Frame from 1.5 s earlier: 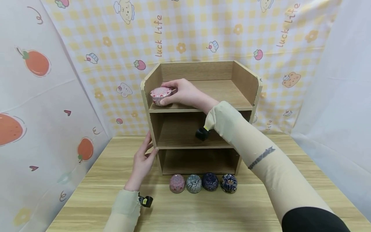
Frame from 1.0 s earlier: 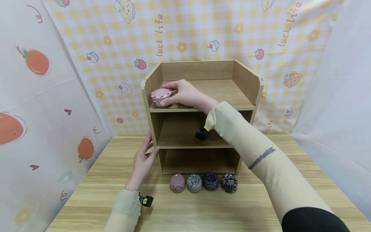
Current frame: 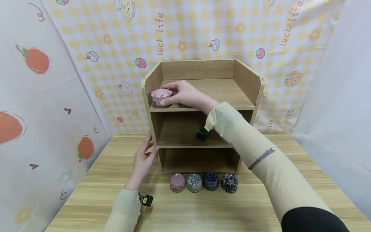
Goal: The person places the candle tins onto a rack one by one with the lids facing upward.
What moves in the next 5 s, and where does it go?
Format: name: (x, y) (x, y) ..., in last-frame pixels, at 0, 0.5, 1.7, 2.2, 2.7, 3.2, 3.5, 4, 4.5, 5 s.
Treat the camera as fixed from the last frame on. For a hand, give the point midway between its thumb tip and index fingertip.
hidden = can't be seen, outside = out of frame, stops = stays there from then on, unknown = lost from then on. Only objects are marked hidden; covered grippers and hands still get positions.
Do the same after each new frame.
right hand: (158, 93) (158, 93) (175, 95) (189, 105) (210, 139) (222, 167) (224, 173) (224, 181) (224, 185) (224, 185)

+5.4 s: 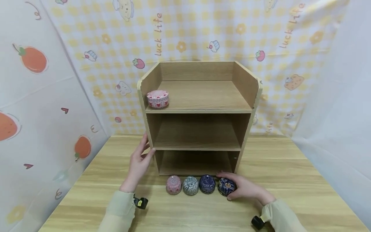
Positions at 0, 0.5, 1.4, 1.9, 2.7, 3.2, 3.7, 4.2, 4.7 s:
navy candle tin with yellow flowers: (227, 186) (227, 187) (227, 185) (226, 183) (223, 176) (222, 175) (221, 174) (220, 174) (218, 173)
right hand: (221, 188) (222, 188) (222, 188) (221, 183) (218, 179) (217, 176) (215, 175) (215, 176) (212, 174)

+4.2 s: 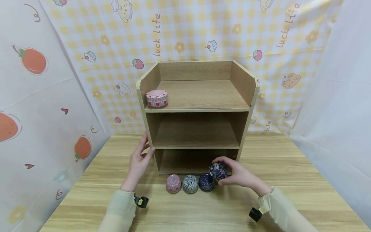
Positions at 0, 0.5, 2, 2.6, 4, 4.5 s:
right hand: (214, 174) (211, 172) (211, 169) stops

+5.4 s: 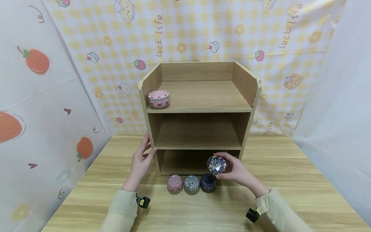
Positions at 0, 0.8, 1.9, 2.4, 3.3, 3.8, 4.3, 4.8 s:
navy candle tin with yellow flowers: (217, 166) (218, 162) (219, 145) (216, 139) (214, 132) (209, 129) (204, 123) (201, 112)
right hand: (213, 167) (215, 163) (215, 146) (213, 140) (210, 133) (206, 129) (202, 122) (198, 111)

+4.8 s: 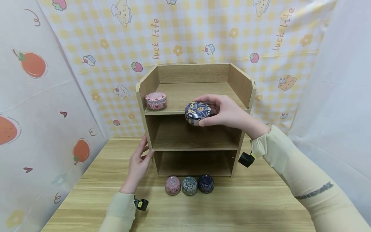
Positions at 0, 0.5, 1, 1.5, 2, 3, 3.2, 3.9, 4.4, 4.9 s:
navy candle tin with yellow flowers: (198, 113) (193, 104) (189, 97) (186, 94) (183, 94) (178, 97) stops
right hand: (195, 112) (190, 103) (186, 96) (182, 93) (179, 92) (174, 95) stops

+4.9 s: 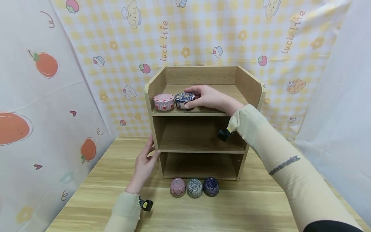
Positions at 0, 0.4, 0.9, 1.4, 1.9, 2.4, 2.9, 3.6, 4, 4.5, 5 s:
right hand: (181, 97) (187, 99) (198, 105) (206, 135) (207, 165) (208, 181) (209, 184) stops

